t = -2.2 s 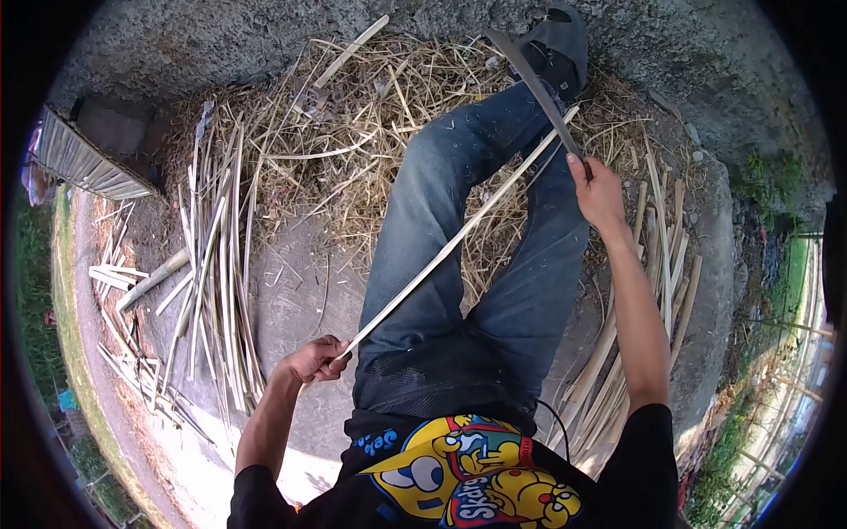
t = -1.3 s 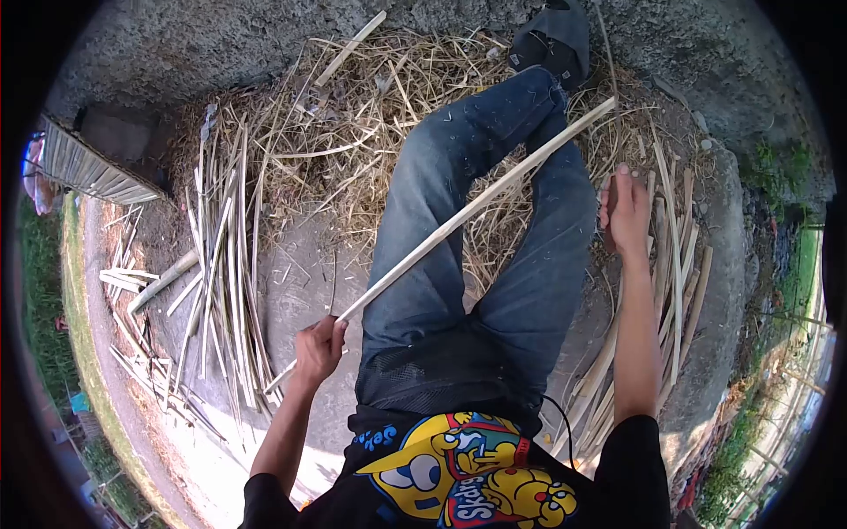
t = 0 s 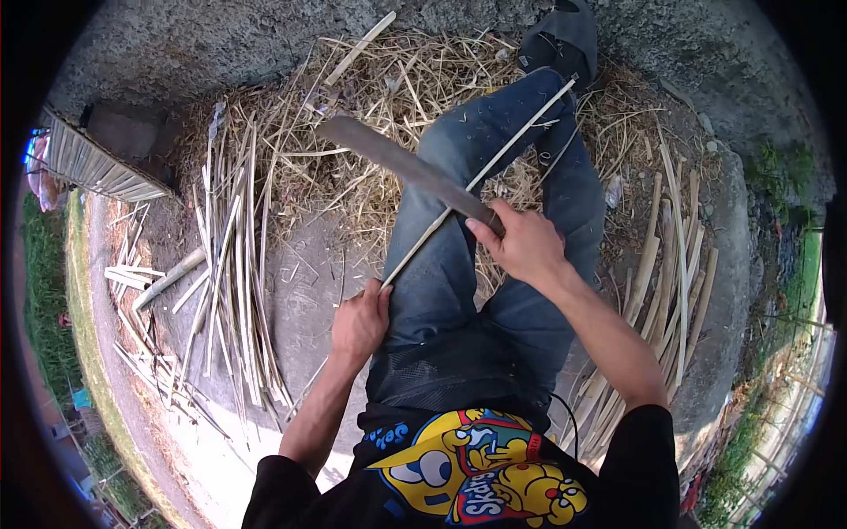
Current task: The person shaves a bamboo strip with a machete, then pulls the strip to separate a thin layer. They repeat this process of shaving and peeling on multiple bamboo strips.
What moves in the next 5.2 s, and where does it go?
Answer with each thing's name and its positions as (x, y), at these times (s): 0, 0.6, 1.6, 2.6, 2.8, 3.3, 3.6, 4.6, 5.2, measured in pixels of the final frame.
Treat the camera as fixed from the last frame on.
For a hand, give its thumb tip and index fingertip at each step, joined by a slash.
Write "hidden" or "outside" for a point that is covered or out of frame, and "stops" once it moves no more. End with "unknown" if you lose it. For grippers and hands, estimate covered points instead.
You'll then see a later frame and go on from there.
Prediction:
long steel machete with brown handle: (430, 180) (555, 101) (444, 187) (425, 219) (432, 223) (634, 126) (537, 134) (550, 137) (486, 177)
long pale bamboo strip: (430, 230) (419, 251) (412, 245) (409, 241) (409, 246) (412, 243) (404, 249) (410, 245) (430, 236)
left hand: (387, 286)/(374, 291) (364, 322)/(355, 325) (368, 305)/(359, 308) (360, 317)/(351, 336) (364, 319)/(354, 339) (356, 333)/(348, 354) (348, 306)/(335, 322) (353, 294)/(338, 307) (385, 274)/(368, 289)
right hand: (472, 220)/(499, 216) (567, 155)/(579, 178) (484, 218)/(508, 198) (460, 250)/(483, 240) (467, 245)/(494, 228) (630, 152)/(624, 162) (556, 187)/(550, 188) (558, 166)/(546, 188) (503, 210)/(501, 232)

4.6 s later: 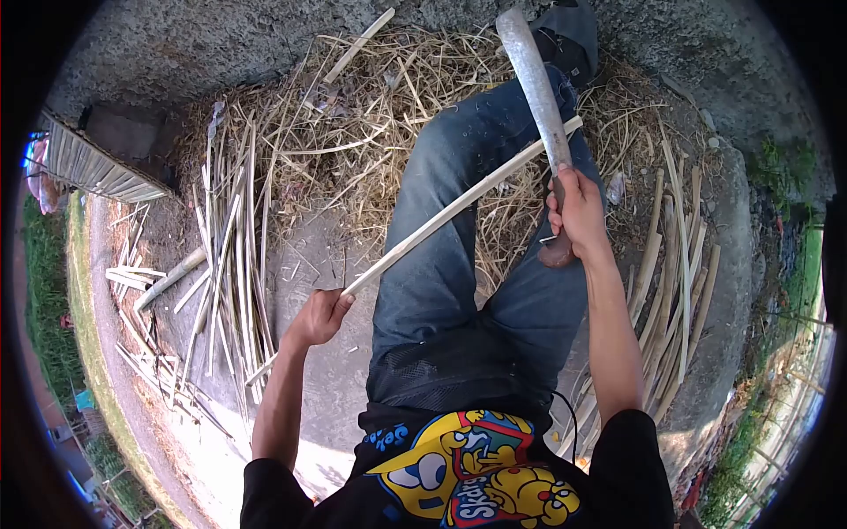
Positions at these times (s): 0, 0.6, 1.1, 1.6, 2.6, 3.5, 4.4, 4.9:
long steel machete with brown handle: (552, 132) (487, 173) (474, 176) (488, 169) (498, 176) (510, 163) (562, 150) (530, 178)
long pale bamboo strip: (410, 242) (430, 234) (424, 234) (453, 210) (469, 217) (468, 203) (472, 203) (474, 209)
left hand: (353, 292)/(338, 306) (385, 272)/(369, 287) (319, 332)/(307, 331) (344, 285)/(330, 292) (346, 274)/(342, 268) (373, 256)/(358, 265) (366, 261)/(350, 275) (367, 258)/(351, 269)
right hand: (560, 162)/(548, 184) (504, 207)/(502, 229) (497, 216)/(497, 232) (509, 206)/(507, 225) (516, 216)/(514, 236) (519, 195)/(515, 215) (568, 178)/(559, 195) (540, 207)/(534, 225)

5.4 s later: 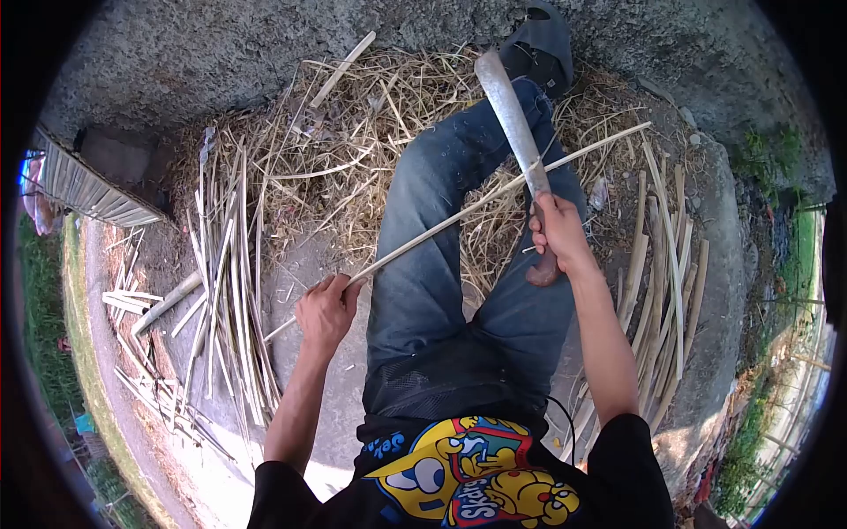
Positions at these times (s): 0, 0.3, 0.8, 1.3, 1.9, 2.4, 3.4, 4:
long steel machete with brown handle: (529, 161) (512, 175) (519, 155) (589, 103) (488, 165) (513, 141) (390, 267) (418, 192)
long pale bamboo strip: (457, 217) (468, 219) (463, 178) (242, 128) (346, 240) (385, 236) (431, 216) (426, 219)
left hand: (361, 278)/(343, 290) (378, 271)/(359, 282) (367, 252)/(352, 268) (331, 114)/(348, 104) (412, 347)/(434, 332) (309, 282)/(292, 286) (394, 291)/(399, 304) (384, 313)/(379, 338)
right hand: (538, 188)/(534, 208) (521, 206)/(519, 223) (526, 189)/(510, 211) (527, 209)/(534, 158) (494, 242)/(501, 226) (510, 220)/(531, 193) (435, 288)/(459, 263) (457, 235)/(483, 229)

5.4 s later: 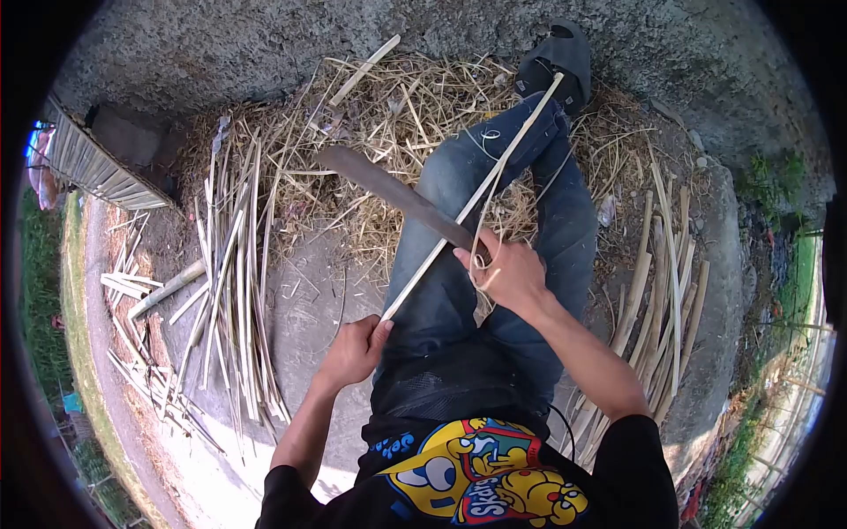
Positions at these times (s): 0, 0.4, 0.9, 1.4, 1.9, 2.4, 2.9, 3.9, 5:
long steel machete with brown handle: (426, 213) (466, 171) (453, 177) (504, 138) (460, 187) (538, 152) (527, 142) (562, 122) (588, 130)
long pale bamboo strip: (447, 237) (429, 256) (428, 258) (428, 251) (426, 251) (423, 246) (420, 247) (423, 226) (423, 221)
left hand: (391, 321)/(376, 338) (372, 329)/(354, 342) (371, 326)/(355, 341) (356, 328)/(346, 339) (348, 328)/(339, 334) (344, 322)/(332, 324) (341, 327)/(330, 329) (339, 322)/(330, 339) (335, 311)/(324, 331)
right hand: (459, 252)/(486, 246) (498, 209)/(517, 204) (480, 228)/(500, 228) (525, 176)/(542, 185) (496, 227)/(518, 220) (546, 176)/(536, 203) (553, 191)/(569, 184) (579, 179)/(587, 194) (571, 165)/(592, 178)

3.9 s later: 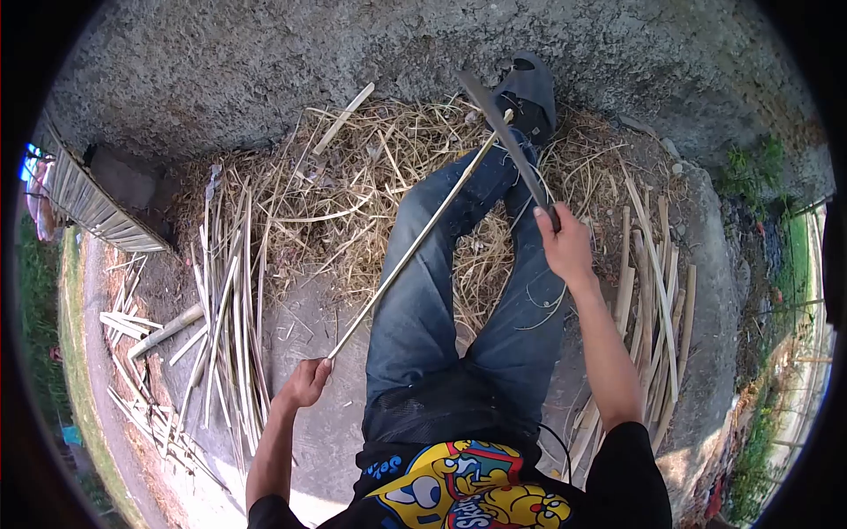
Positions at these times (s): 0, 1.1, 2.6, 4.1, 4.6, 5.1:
long steel machete with brown handle: (517, 156) (551, 157) (469, 193) (465, 202) (469, 213) (592, 268)
long pale bamboo strip: (401, 266) (402, 261) (400, 281) (402, 284) (365, 321) (478, 230)
left hand: (329, 357)/(322, 374) (325, 348)/(317, 367) (323, 355)/(313, 362) (329, 353)/(313, 363) (371, 385)/(350, 358) (388, 124)/(422, 231)
right hand: (538, 208)/(549, 220) (538, 194)/(560, 203) (506, 223)/(528, 216) (506, 236)/(530, 228) (490, 247)/(510, 256) (590, 299)/(580, 314)

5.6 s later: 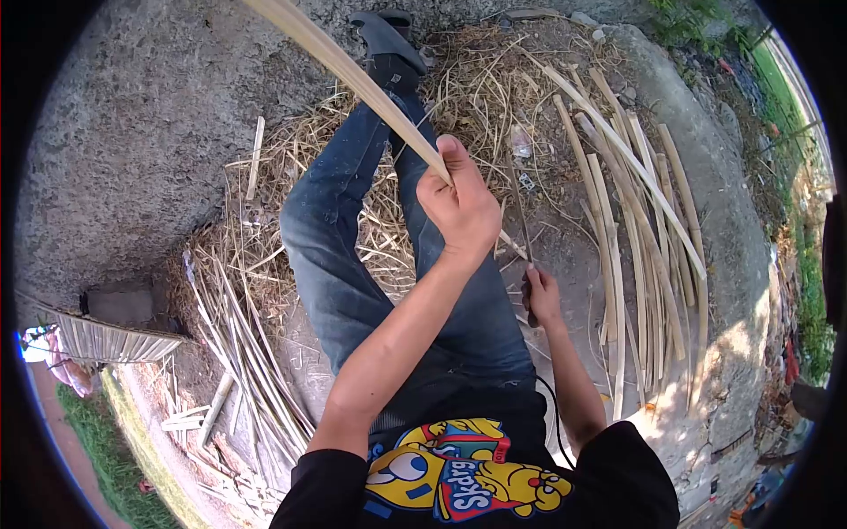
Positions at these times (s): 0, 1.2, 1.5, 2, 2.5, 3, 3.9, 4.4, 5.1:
long steel machete with brown handle: (525, 235) (535, 237) (575, 187) (515, 257) (570, 248) (540, 266) (546, 264) (517, 291) (571, 252)
long pale bamboo strip: (404, 128) (405, 179) (496, 136) (494, 116) (523, 108) (515, 138) (454, 142) (506, 136) (514, 138)
left hand: (448, 132)/(461, 179) (460, 140)/(472, 198) (481, 133)/(504, 165) (464, 110)/(508, 154) (511, 107)/(531, 148) (490, 128)/(525, 167) (438, 139)/(477, 153) (504, 134)/(521, 167) (511, 141)/(526, 168)
right hand: (530, 261)/(526, 279) (545, 253)/(535, 278) (587, 238)/(559, 261) (520, 267)/(515, 285) (579, 261)/(559, 283) (545, 280)/(537, 300) (555, 271)/(543, 290) (527, 315)/(523, 329) (555, 301)/(539, 308)

